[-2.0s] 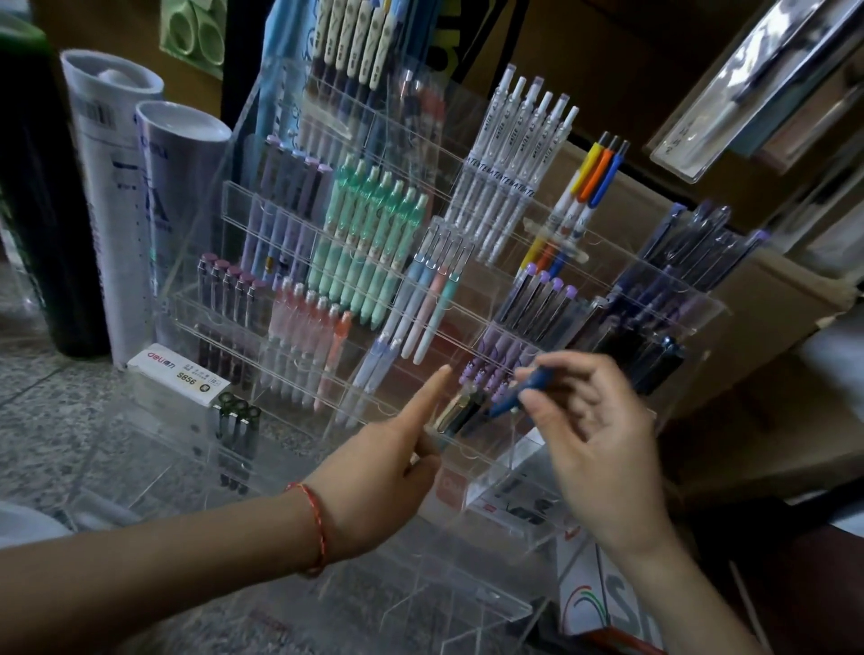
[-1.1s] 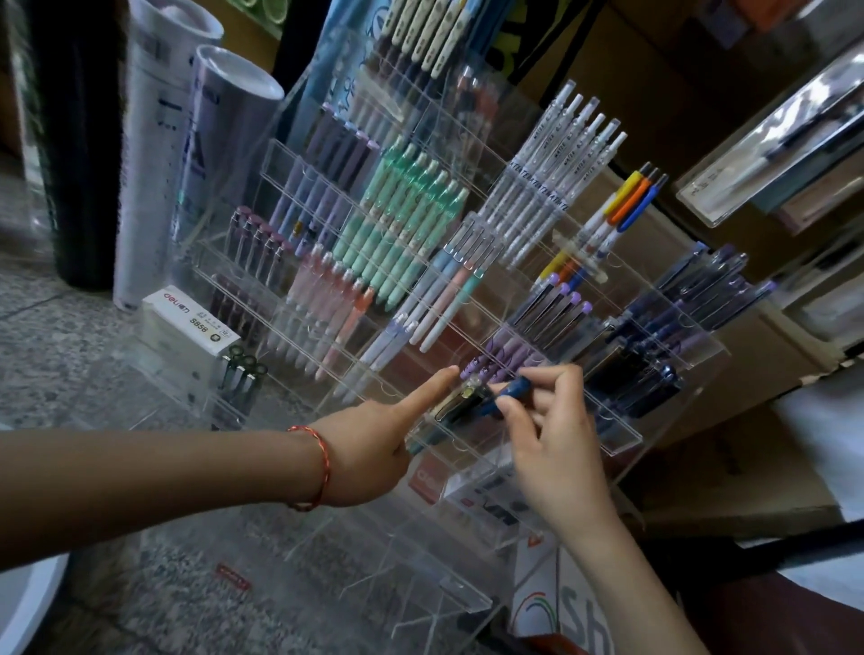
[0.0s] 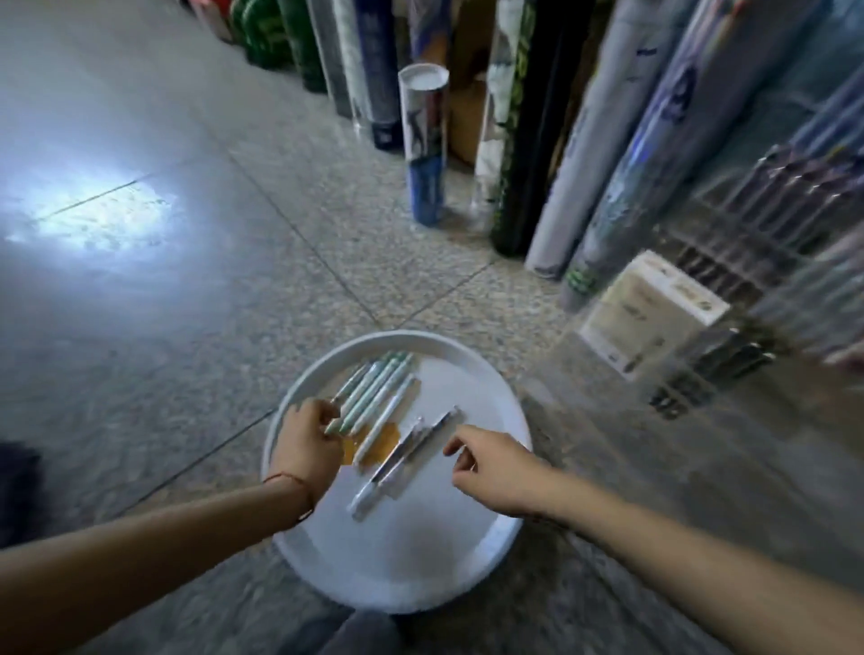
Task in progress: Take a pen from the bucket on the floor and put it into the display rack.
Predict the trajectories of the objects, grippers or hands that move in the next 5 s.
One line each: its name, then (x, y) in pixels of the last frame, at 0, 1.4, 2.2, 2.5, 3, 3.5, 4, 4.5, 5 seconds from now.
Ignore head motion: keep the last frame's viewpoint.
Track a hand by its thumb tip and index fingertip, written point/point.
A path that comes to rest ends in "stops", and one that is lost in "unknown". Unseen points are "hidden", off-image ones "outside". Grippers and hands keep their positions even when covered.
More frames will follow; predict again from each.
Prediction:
clear pen with black core: (421, 447) (532, 474) outside outside outside outside (845, 433) (833, 442) (821, 450)
clear pen with black core and silver clip: (387, 467) (496, 468) outside (846, 482) outside (807, 419) (838, 429) outside outside
left hand: (326, 438)/(337, 420) (503, 469)/(536, 474) outside (852, 515)/(854, 525) (850, 380)/outside (799, 408)/(837, 435) (836, 420)/outside outside (767, 470)/(839, 375)
right hand: (460, 467)/(444, 449) (565, 398)/(539, 413) outside outside outside outside (852, 432)/(857, 416) outside outside

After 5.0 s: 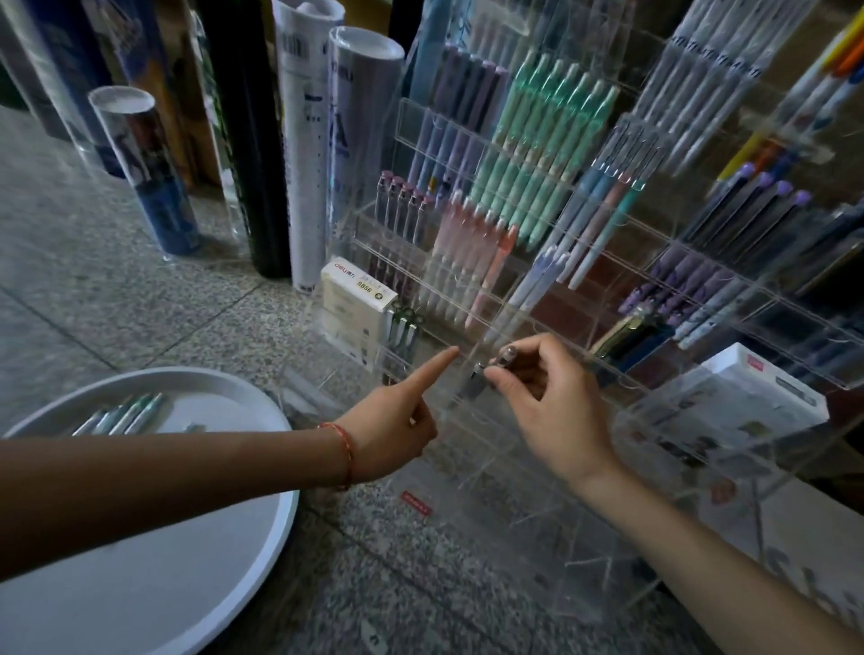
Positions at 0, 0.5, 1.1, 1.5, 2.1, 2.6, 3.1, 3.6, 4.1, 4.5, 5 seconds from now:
clear pen with black core and silver clip: (497, 363) (479, 376) (480, 391) (480, 391) (480, 391) (480, 391) (480, 391) (480, 391) (480, 391) (480, 391) hidden
white pen with pale blue top: (164, 458) (164, 458) (164, 458) (148, 474) (203, 423) (430, 360) (572, 323) (628, 326) (635, 333) (646, 304) (589, 300)
white pastel click pen: (143, 416) (143, 416) (143, 416) (143, 416) (180, 400) (404, 359) (538, 315) (591, 309) (593, 315) (573, 250) (493, 296)
left hand: (432, 412)/(458, 331) (429, 417)/(457, 334) (70, 545)/(84, 502) (109, 460)/(80, 420) (174, 426)/(168, 439) (395, 391)/(410, 395) (554, 335)/(567, 338) (611, 335)/(622, 339) (608, 336)/(625, 340) (572, 257)/(582, 284) (502, 275)/(529, 297)
right hand: (484, 369)/(500, 364) (468, 388)/(484, 378) (218, 468)/(209, 451) (200, 432)/(171, 411) (203, 413)/(202, 406) (460, 318)/(451, 299) (586, 271)/(596, 220) (653, 274)/(660, 224) (657, 288)/(674, 227) (674, 263)/(690, 201) (619, 254)/(616, 208)

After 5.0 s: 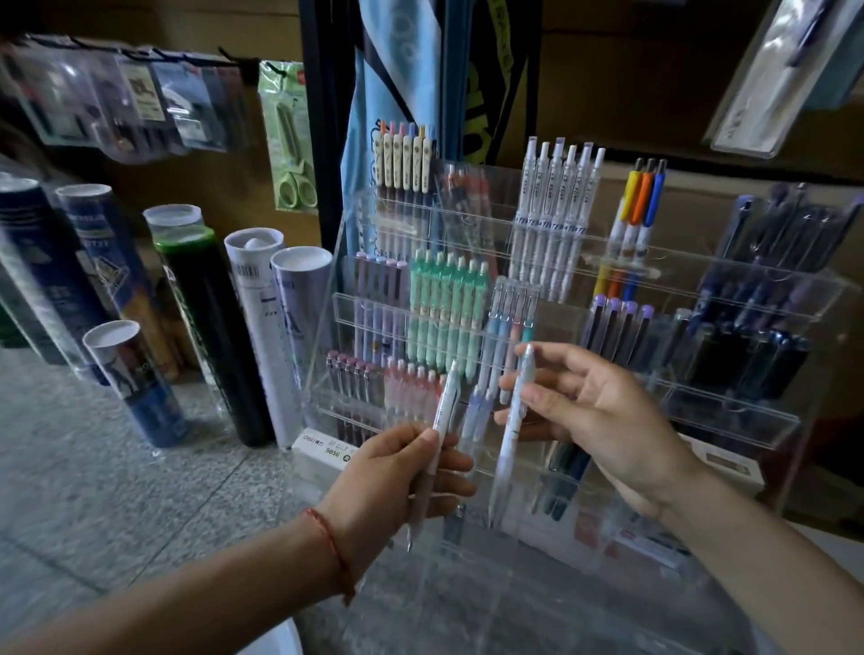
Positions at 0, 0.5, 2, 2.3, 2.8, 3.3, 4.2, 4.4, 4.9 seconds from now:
white pen with pale blue top: (510, 435) (507, 460) (505, 414) (491, 417) (478, 440) stops
white pastel click pen: (435, 446) (460, 473) (441, 429) (449, 423) (504, 434) (573, 338) (491, 440) stops
left hand: (435, 428)/(462, 443) (464, 458)/(493, 473) (433, 445)/(464, 456) (441, 436)/(469, 449) (494, 441)/(523, 458) (471, 438)/(490, 383) (366, 508)/(386, 445) (212, 607)/(221, 549) outside
right hand: (522, 390)/(512, 349) (514, 424)/(499, 382) (496, 401)/(500, 374) (487, 416)/(489, 391) (506, 416)/(487, 386) (595, 307)/(601, 283) (499, 390)/(505, 313) (307, 541)/(284, 479) outside

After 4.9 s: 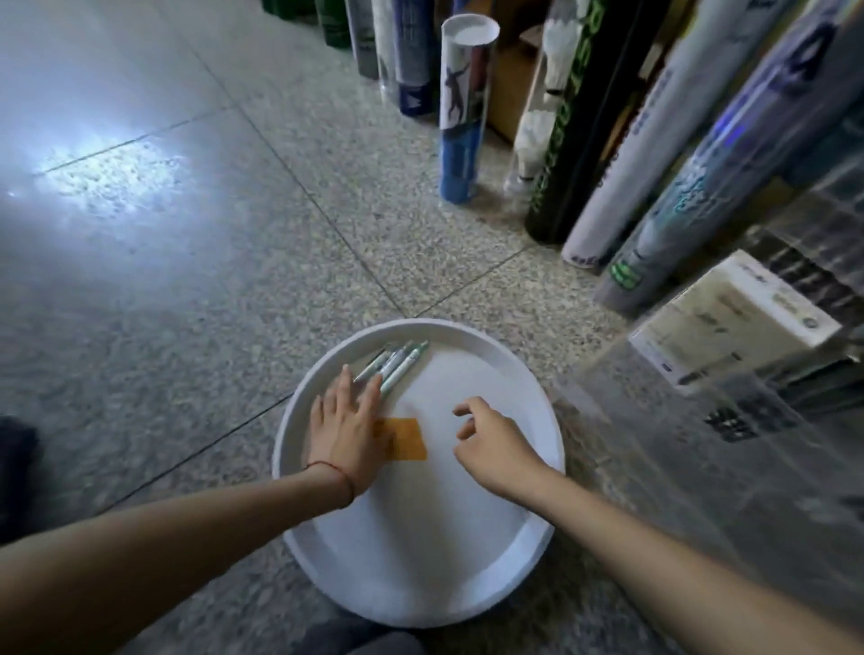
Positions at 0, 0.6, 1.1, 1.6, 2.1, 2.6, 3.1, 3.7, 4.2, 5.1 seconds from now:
mint green pen: (402, 369) (411, 403) (451, 398) (539, 392) (706, 420) hidden outside outside outside hidden
white pen with translucent tip: (391, 363) (391, 363) (391, 363) (391, 363) (391, 363) hidden hidden hidden hidden (396, 412)
pale green pen with dark print: (370, 367) (370, 367) (370, 367) (370, 367) (370, 367) hidden hidden hidden hidden (394, 398)
left hand: (388, 415)/(373, 359) (397, 426)/(391, 417) (398, 443)/(409, 419) (535, 440)/(553, 445) (693, 504)/(702, 504) outside outside outside outside (362, 423)/(369, 391)
right hand: (460, 440)/(451, 406) (435, 371)/(424, 359) (448, 396)/(463, 389) (560, 361)/(535, 360) (744, 363)/(724, 332) unknown

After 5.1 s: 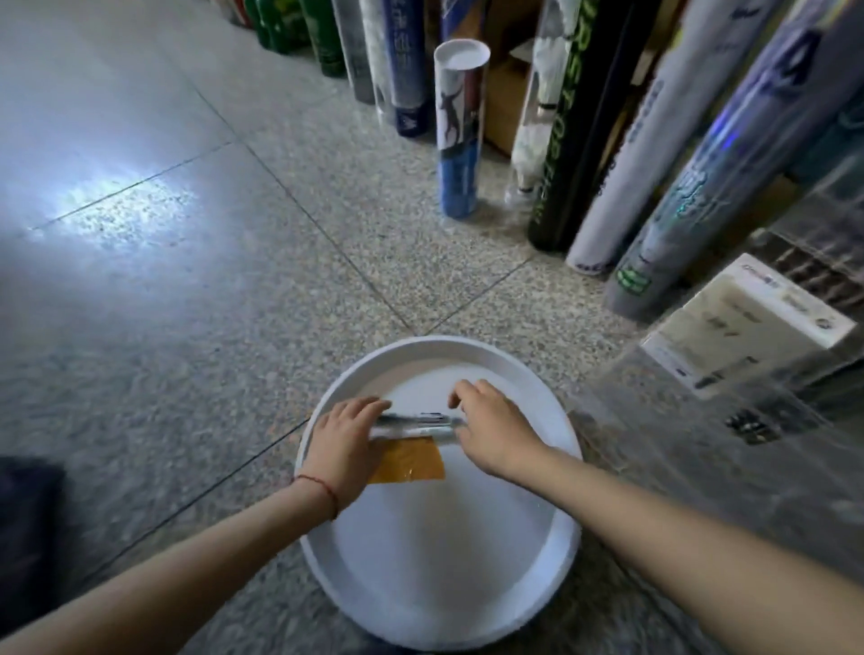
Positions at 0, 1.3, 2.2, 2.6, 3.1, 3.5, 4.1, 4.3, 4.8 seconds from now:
white pen with translucent tip: (412, 432) hidden outside outside outside outside outside outside outside
pale green pen with dark print: (409, 419) outside outside outside outside hidden hidden hidden outside
left hand: (379, 445)/(384, 412) outside/(806, 435) outside outside outside outside unknown

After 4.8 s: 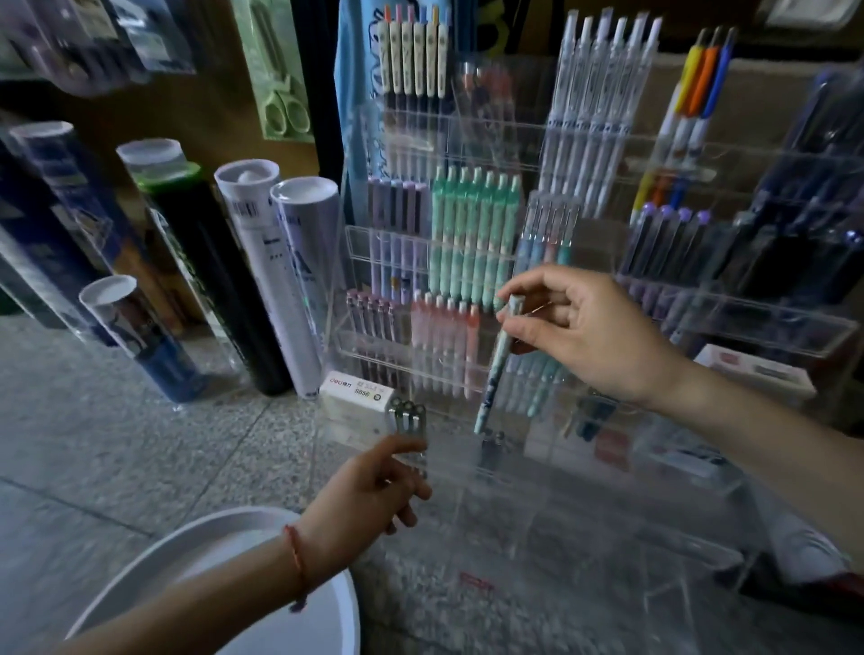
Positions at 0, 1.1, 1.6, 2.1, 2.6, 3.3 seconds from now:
pale green pen with dark print: (497, 365) (433, 390) (427, 430) (446, 380) (692, 334) (645, 373)
left hand: (410, 474)/(431, 442) (393, 453)/(392, 388) (400, 455)/(395, 388) (412, 408)/(426, 350) (603, 364)/(636, 320) (588, 378)/(605, 344)
right hand: (500, 320)/(493, 295) (441, 373)/(442, 328) (424, 437)/(419, 403) (446, 357)/(445, 326) (689, 323)/(701, 295) (626, 388)/(641, 360)

